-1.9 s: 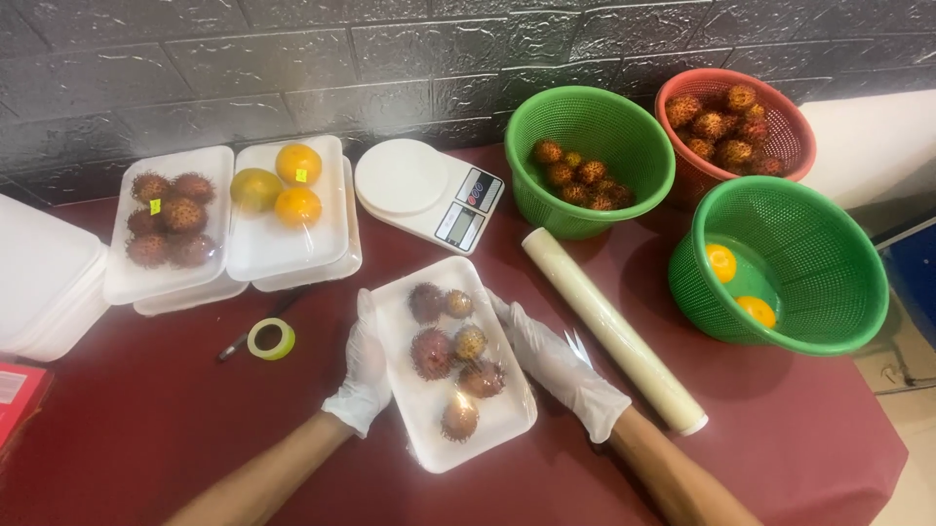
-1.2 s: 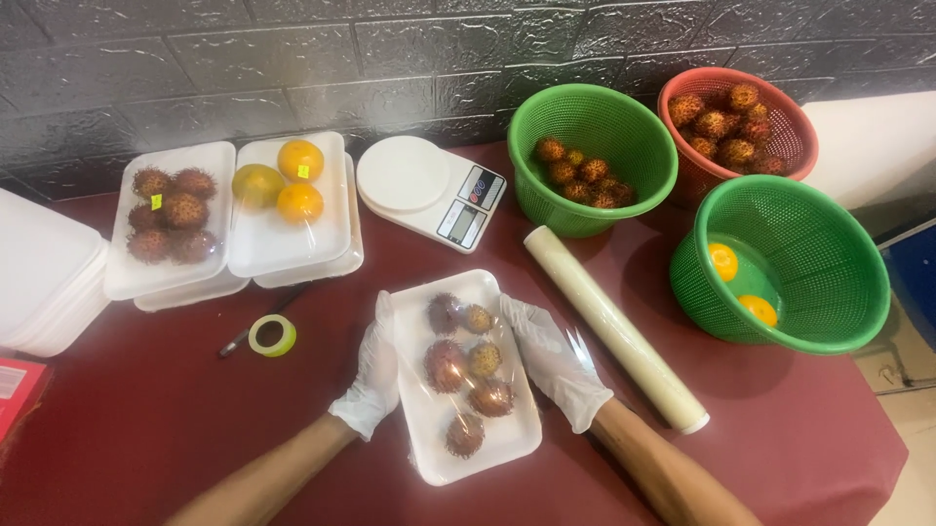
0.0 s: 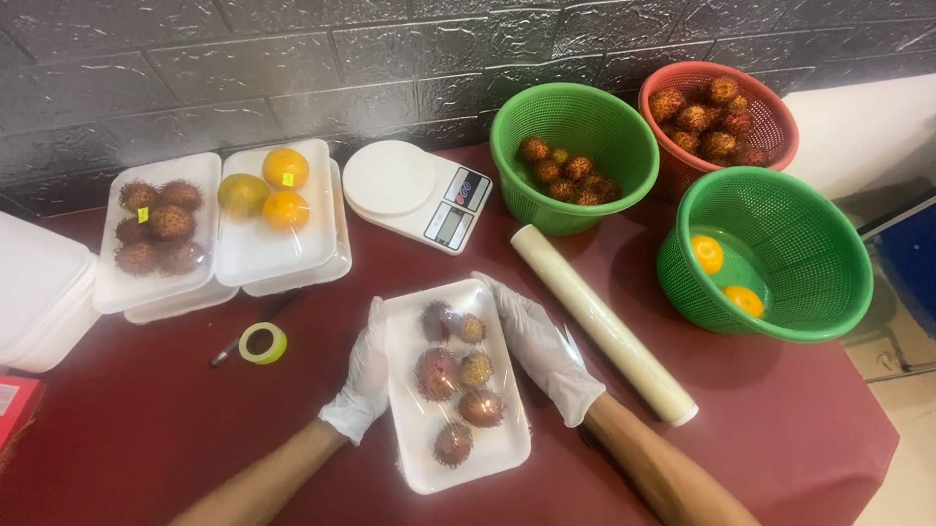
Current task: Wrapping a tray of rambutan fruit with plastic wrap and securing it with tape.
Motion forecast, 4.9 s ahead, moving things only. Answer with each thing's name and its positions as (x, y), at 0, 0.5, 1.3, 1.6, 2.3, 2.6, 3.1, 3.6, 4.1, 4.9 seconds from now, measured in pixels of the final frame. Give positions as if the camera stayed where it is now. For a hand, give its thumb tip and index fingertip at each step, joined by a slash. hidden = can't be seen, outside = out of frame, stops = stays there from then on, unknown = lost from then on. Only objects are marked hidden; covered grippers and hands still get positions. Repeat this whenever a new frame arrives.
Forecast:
plastic-wrapped white tray of rambutans: (456, 384) (447, 370) (419, 332) (420, 335) (424, 337) (424, 340) (423, 342) (436, 361) (438, 364) (442, 368)
left hand: (377, 292)/(415, 305) (365, 284)/(403, 296) (343, 269)/(380, 278) (315, 286)/(344, 293) (332, 303)/(360, 310) (337, 304)/(365, 311) (336, 274)/(375, 286) (347, 280)/(387, 294) stops
right hand: (532, 287)/(511, 267) (483, 287)/(471, 295) (481, 318)/(487, 334) (481, 329)/(483, 344) (467, 342)/(474, 334) (460, 346)/(464, 337) (467, 356)/(464, 349) (481, 315)/(470, 331) (469, 329)/(465, 330) (489, 326)/(486, 325)

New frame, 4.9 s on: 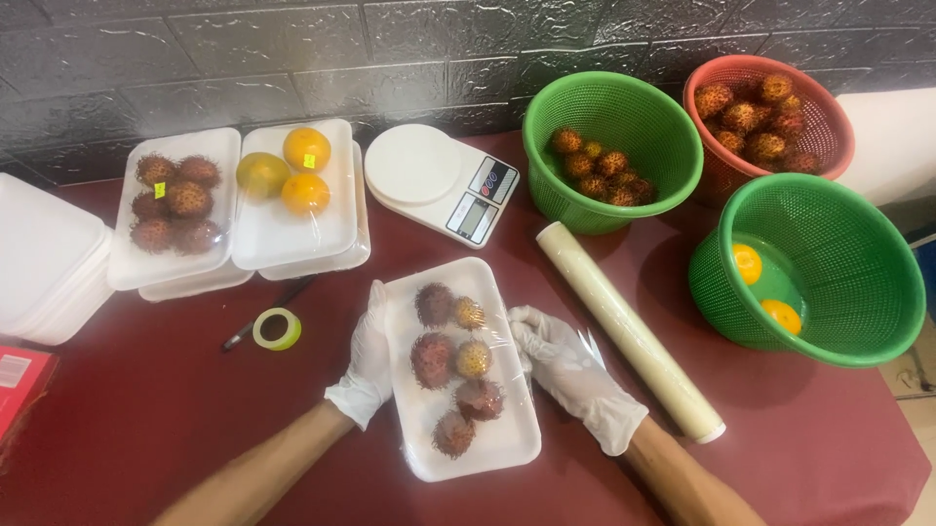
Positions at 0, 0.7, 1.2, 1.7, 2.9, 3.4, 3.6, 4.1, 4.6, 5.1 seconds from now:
plastic-wrapped white tray of rambutans: (461, 368) (461, 372) (461, 369) (454, 358) (470, 373) (480, 390) (477, 392) stops
left hand: (371, 274)/(406, 291) (370, 279)/(406, 293) (367, 278)/(404, 289) (360, 276)/(396, 286) (377, 285)/(416, 296) (390, 293)/(427, 302) (390, 289)/(427, 299) (376, 272)/(408, 282) (394, 275)/(431, 289) (390, 294)/(426, 308)
right hand: (511, 327)/(507, 326) (494, 337)/(493, 338) (494, 335)/(488, 331) (501, 332)/(484, 319) (489, 301)/(477, 348) (515, 298)/(503, 320) (503, 297)/(493, 322) (513, 297)/(505, 299) (506, 320)/(503, 317) (505, 337)/(506, 326)

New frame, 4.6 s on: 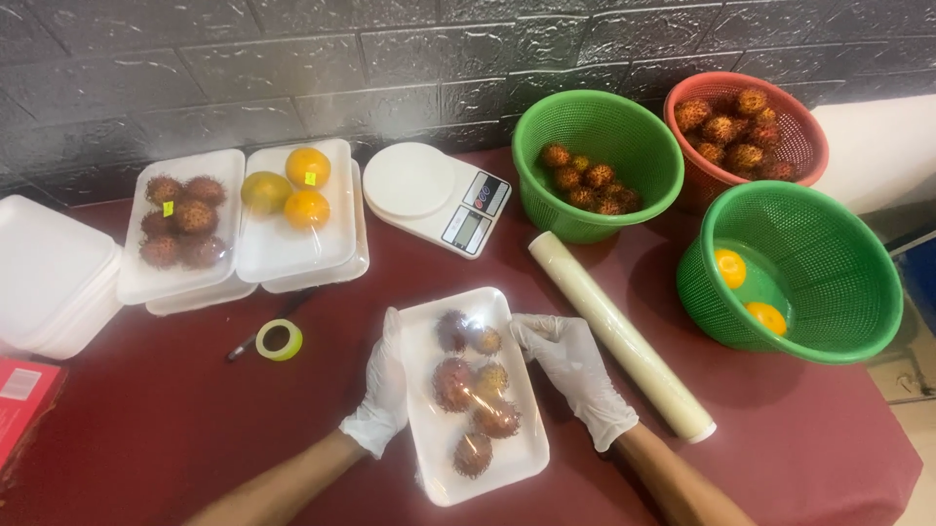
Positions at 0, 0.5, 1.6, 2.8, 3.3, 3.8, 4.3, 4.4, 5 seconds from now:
plastic-wrapped white tray of rambutans: (472, 394) (469, 395) (461, 387) (486, 364) (480, 412) (478, 411) (451, 332) (449, 322) (441, 295)
left hand: (393, 288)/(429, 301) (390, 306)/(424, 319) (388, 297)/(428, 295) (401, 270)/(452, 280) (424, 306)/(453, 313) (409, 295)/(435, 310) (381, 268)/(403, 284) (379, 263)/(403, 279) (354, 260)/(375, 263)
right hand: (501, 328)/(498, 326) (501, 345)/(501, 335) (494, 333)/(476, 338) (523, 299)/(506, 321) (482, 329)/(477, 358) (501, 321)/(459, 364) (554, 268)/(506, 280) (550, 282)/(514, 289) (505, 339)/(511, 317)

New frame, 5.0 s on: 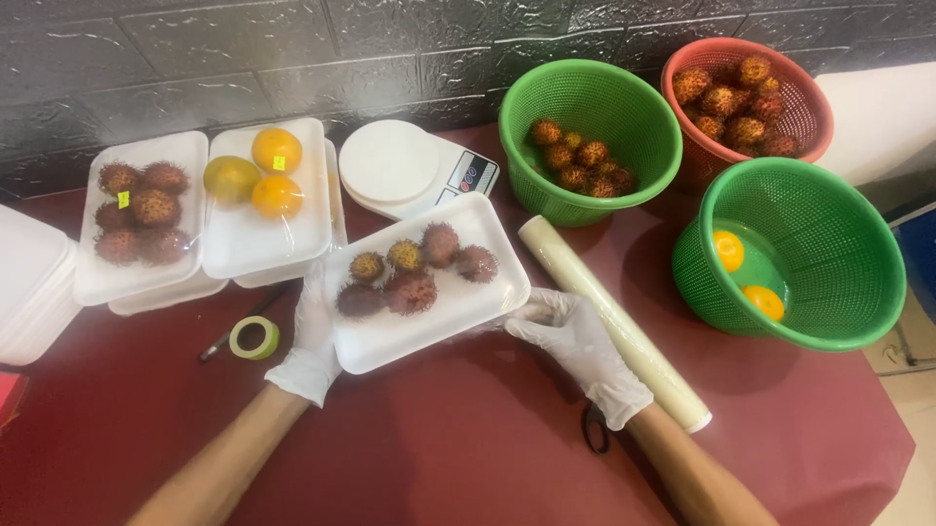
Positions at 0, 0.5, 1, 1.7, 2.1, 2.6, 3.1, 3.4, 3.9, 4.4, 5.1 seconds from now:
plastic-wrapped white tray of rambutans: (424, 283) (428, 279) (444, 288) (444, 343) (463, 354) (477, 369) (481, 373) (482, 373) (473, 359) (473, 363) (475, 368)
left hand: (329, 248)/(353, 250) (325, 245)/(365, 244) (350, 288)/(364, 292) (393, 298)/(425, 295) (404, 313)/(446, 310) (424, 329)/(454, 327) (410, 329)/(452, 322) (411, 327)/(454, 320) (407, 323)/(450, 318) (417, 320)/(458, 324) (428, 326)/(461, 333)
right hand: (493, 329)/(499, 306) (497, 321)/(491, 285) (518, 288)/(514, 285) (521, 281)/(504, 274) (536, 277)/(526, 304) (532, 286)/(527, 315) (530, 282)/(530, 308) (523, 288)/(527, 319) (538, 301)/(518, 316) (539, 274)/(530, 270) (543, 288)/(543, 281)

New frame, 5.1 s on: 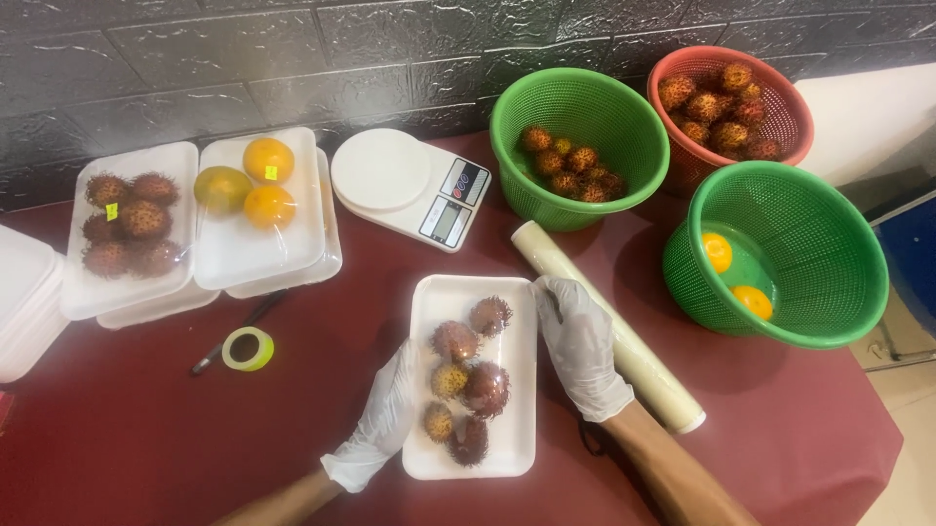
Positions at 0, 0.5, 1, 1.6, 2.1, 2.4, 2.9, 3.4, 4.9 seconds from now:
left hand: (423, 334)/(456, 340) (419, 337)/(453, 337) (433, 338)/(457, 347) (436, 337)/(458, 347) (418, 334)/(456, 338) (415, 338)/(450, 338) (410, 342)/(447, 355) (406, 341)/(446, 347) (415, 311)/(408, 298)
right hand: (537, 294)/(537, 287) (540, 276)/(542, 290) (541, 302)/(536, 312) (542, 291)/(552, 314) (540, 302)/(543, 298) (542, 286)/(545, 279) (527, 293)/(519, 287) (528, 295)/(516, 284) (531, 276)/(511, 284)

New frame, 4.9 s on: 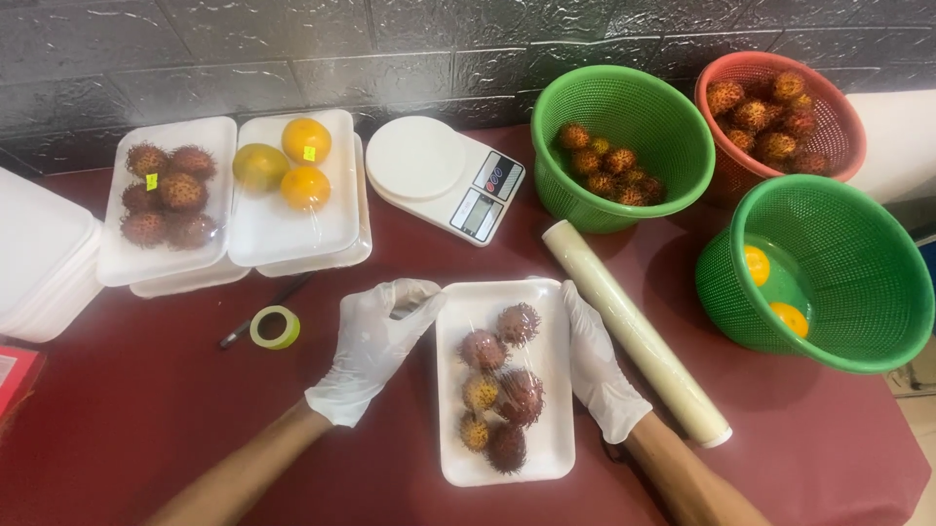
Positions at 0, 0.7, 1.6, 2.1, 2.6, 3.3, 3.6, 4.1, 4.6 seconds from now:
left hand: (445, 302)/(438, 289) (446, 312)/(433, 307) (439, 298)/(439, 297) (438, 297)/(441, 299) (430, 302)/(438, 294) (425, 301)/(435, 309) (423, 301)/(430, 315) (425, 299)/(431, 314) (435, 297)/(442, 300)
right hand: (566, 276)/(542, 282) (556, 276)/(534, 290) (544, 270)/(523, 297) (538, 272)/(520, 295) (542, 278)/(526, 296) (548, 289)/(529, 303) (534, 287)/(519, 301) (525, 282)/(520, 292) (533, 275)/(521, 291)

